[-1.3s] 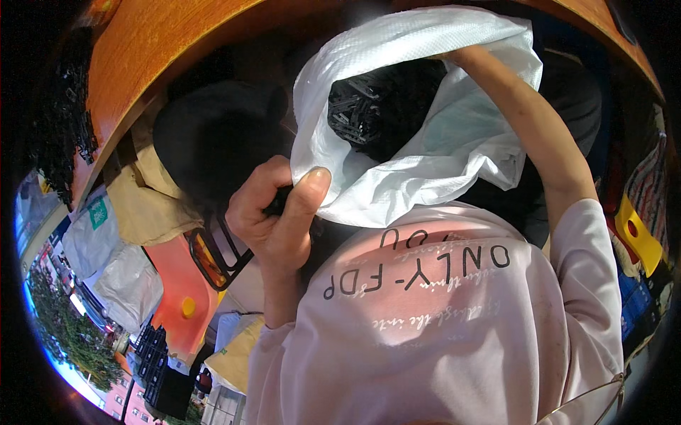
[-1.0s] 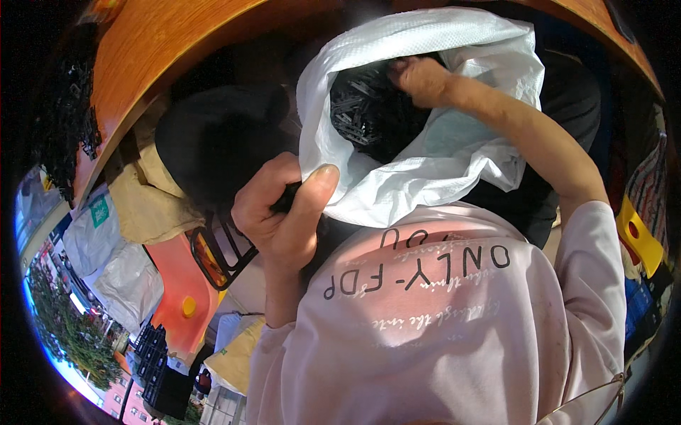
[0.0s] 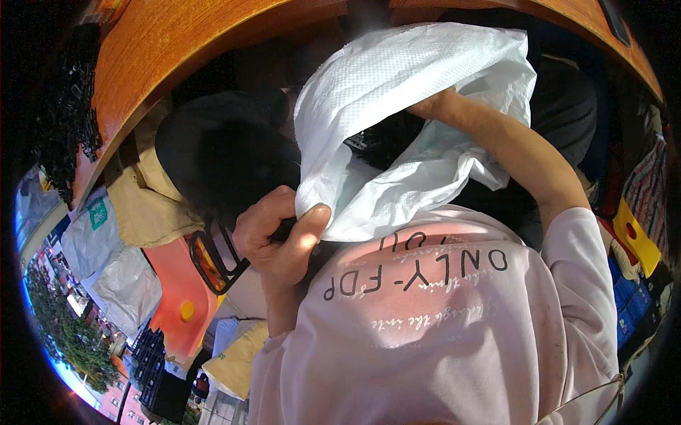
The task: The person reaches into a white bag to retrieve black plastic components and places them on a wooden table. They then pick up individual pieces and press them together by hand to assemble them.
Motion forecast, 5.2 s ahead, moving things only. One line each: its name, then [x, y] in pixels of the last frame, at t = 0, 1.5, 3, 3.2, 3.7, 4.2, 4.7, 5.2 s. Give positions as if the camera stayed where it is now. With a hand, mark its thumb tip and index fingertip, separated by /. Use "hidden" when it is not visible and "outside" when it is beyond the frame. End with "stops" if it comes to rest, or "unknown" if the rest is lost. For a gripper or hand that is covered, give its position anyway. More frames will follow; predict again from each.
small black plastic pieces: [283, 228] [294, 222] [281, 216] [284, 217] [300, 220] [289, 218] [286, 216] [299, 219]
left hand: [320, 208]/[309, 209] [330, 202]/[314, 211] [316, 197]/[306, 201] [321, 199]/[311, 201] [338, 203]/[329, 200] [327, 199]/[315, 199] [325, 198]/[313, 199] [339, 202]/[325, 203]
right hand: [392, 88]/[381, 78] [397, 165]/[399, 160] [383, 98]/[365, 89] [381, 88]/[366, 78] [407, 119]/[404, 115] [385, 124]/[376, 126] [394, 150]/[386, 142] [397, 88]/[393, 80]

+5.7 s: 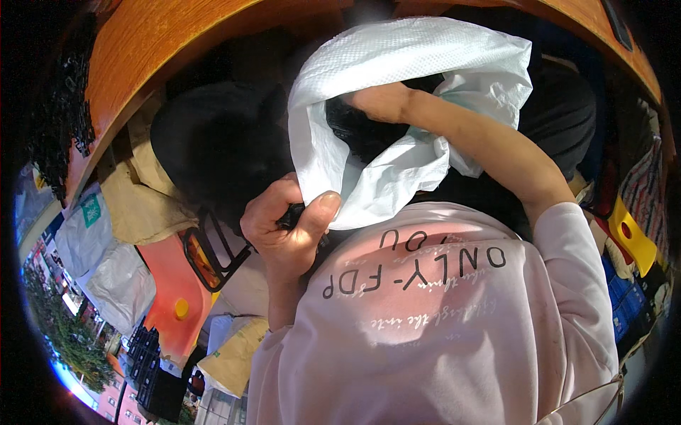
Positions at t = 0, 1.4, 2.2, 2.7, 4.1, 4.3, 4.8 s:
small black plastic pieces: [291, 216] [281, 222] [299, 230] [299, 229] [306, 224] [285, 221] [286, 219]
left hand: [328, 198]/[316, 200] [316, 204]/[305, 204] [335, 215]/[324, 217] [334, 212]/[324, 215] [346, 210]/[330, 210] [327, 205]/[311, 208] [322, 202]/[307, 208]
right hand: [357, 102]/[351, 93] [373, 116]/[365, 119] [361, 171]/[348, 158] [373, 170]/[371, 160] [380, 133]/[369, 120] [384, 120]/[375, 111] [375, 107]/[369, 113]

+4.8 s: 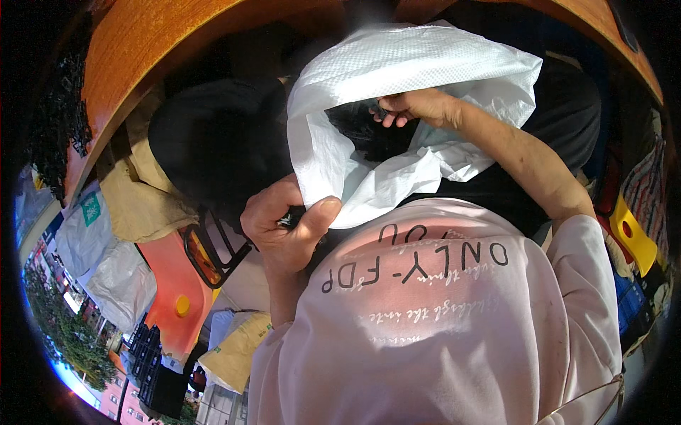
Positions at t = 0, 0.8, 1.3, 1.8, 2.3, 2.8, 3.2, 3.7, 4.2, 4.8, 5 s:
white woven bag: [404, 122] [411, 119] [393, 110] [381, 115] [388, 112] [385, 112] [386, 109] [390, 108] [392, 112] [391, 117] [399, 116]
small black plastic pieces: [292, 218] [302, 214] [281, 202] [271, 216] [275, 209] [271, 210] [272, 206] [274, 202] [273, 205] [276, 207] [283, 205]
left hand: [329, 201]/[313, 206] [339, 200]/[323, 202] [318, 178]/[305, 175] [307, 181]/[296, 183] [310, 183]/[300, 184] [307, 185]/[296, 184] [307, 182]/[296, 183] [309, 183]/[297, 182] [308, 184]/[297, 182] [316, 185]/[303, 186] [323, 184]/[309, 185]
right hand: [379, 101]/[374, 108] [389, 91]/[379, 85] [381, 51]/[372, 44] [360, 62]/[354, 56] [358, 118]/[337, 107] [357, 62]/[346, 51] [349, 58]/[343, 50] [352, 73]/[350, 65] [376, 97]/[368, 96] [424, 158]/[414, 157] [419, 131]/[411, 120]

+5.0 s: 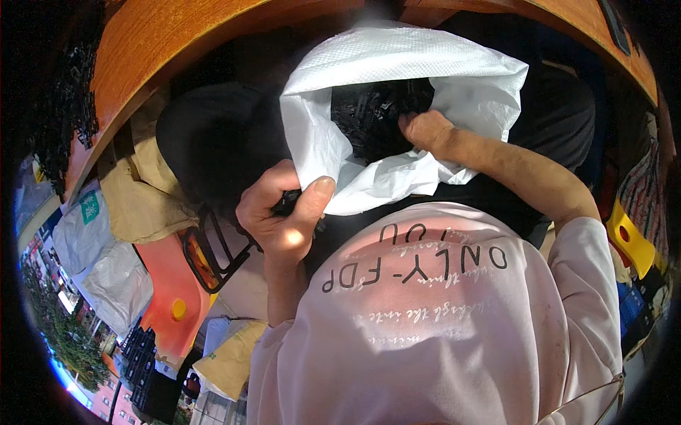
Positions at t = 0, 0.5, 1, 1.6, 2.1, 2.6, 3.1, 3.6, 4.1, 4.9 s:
white woven bag: [398, 119] [402, 115] [400, 120] [431, 144] [475, 144] [537, 120] stops
black plastic clip body: hidden hidden hidden hidden hidden hidden outside outside [477, 23] [487, 72]
thin black plastic lever: hidden hidden hidden hidden hidden hidden outside outside [528, 28] [557, 92]
left hand: [325, 184]/[312, 183] [332, 182]/[318, 182] [320, 179]/[305, 180] [308, 180]/[301, 186] [366, 123]/[386, 101] [385, 23]/[394, 8] unknown
right hand: [418, 139]/[409, 129] [413, 108]/[405, 99] [416, 109]/[420, 102] [486, 194]/[501, 188] [454, 88]/[442, 59] outside outside [545, 30]/[547, 10] [504, 77]/[528, 65] [488, 117]/[528, 72]

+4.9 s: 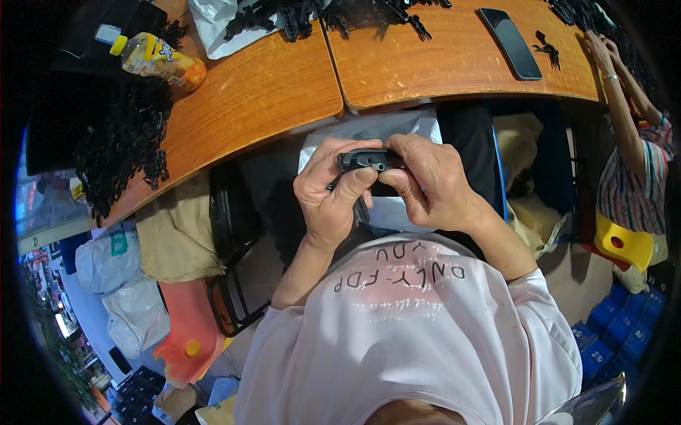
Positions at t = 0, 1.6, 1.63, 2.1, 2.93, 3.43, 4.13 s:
black plastic clip body: hidden [307, 20] [305, 24] [355, 55] [370, 147] [349, 128] hidden
thin black plastic lever: [419, 28] [421, 34] [420, 36] [385, 79] [393, 139] [362, 124] hidden
black plastic clip body: hidden hidden hidden [282, 43] [282, 43] [282, 43] [293, 61]
thin black plastic lever: hidden [379, 31] [379, 31] [379, 31] [379, 31] [379, 31] [405, 50]
left hand: [373, 168]/[374, 148] [303, 31]/[295, 24] [302, 36]/[295, 28] [332, 58]/[338, 64] [380, 156]/[366, 136] [337, 112]/[349, 109] [285, 70]/[281, 59]
right hand: [380, 178]/[392, 153] [438, 53]/[436, 45] [441, 56]/[438, 48] [414, 96]/[410, 82] [383, 163]/[385, 133] [363, 152]/[366, 123] [423, 64]/[421, 55]

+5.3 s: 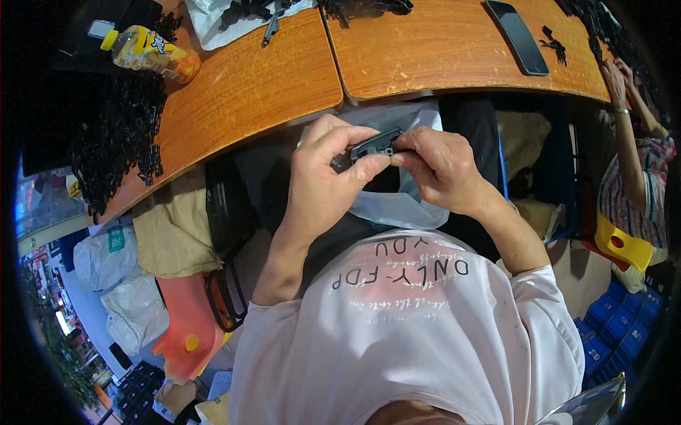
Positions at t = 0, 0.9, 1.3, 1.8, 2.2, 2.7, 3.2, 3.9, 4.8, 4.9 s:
black plastic clip body: [372, 146] [380, 158] [373, 149] hidden hidden hidden hidden hidden hidden hidden
thin black plastic lever: [395, 136] [408, 159] [399, 154] hidden hidden hidden hidden hidden hidden hidden
black plastic clip body: [270, 29] [270, 29] [270, 29] [270, 29] [276, 27] [339, 99] [349, 110] [357, 112] [364, 139] [365, 140]
thin black plastic lever: hidden hidden hidden hidden [401, 15] [420, 62] [432, 55] [390, 101] [393, 138] [394, 141]
left hand: [381, 161]/[370, 137] [384, 173]/[381, 129] [380, 161]/[378, 140] [331, 56]/[331, 45] [272, 33]/[265, 29] [337, 107]/[339, 83] [350, 121]/[349, 99] [356, 122]/[356, 101] [368, 144]/[364, 120] [370, 147]/[365, 122]
right hand: [395, 161]/[404, 149] [393, 177]/[404, 153] [392, 177]/[397, 155] [423, 20]/[418, 1] [411, 28]/[416, 23] [435, 61]/[416, 40] [447, 67]/[440, 50] [420, 117]/[417, 107] [381, 154]/[392, 118] [380, 159]/[389, 124]

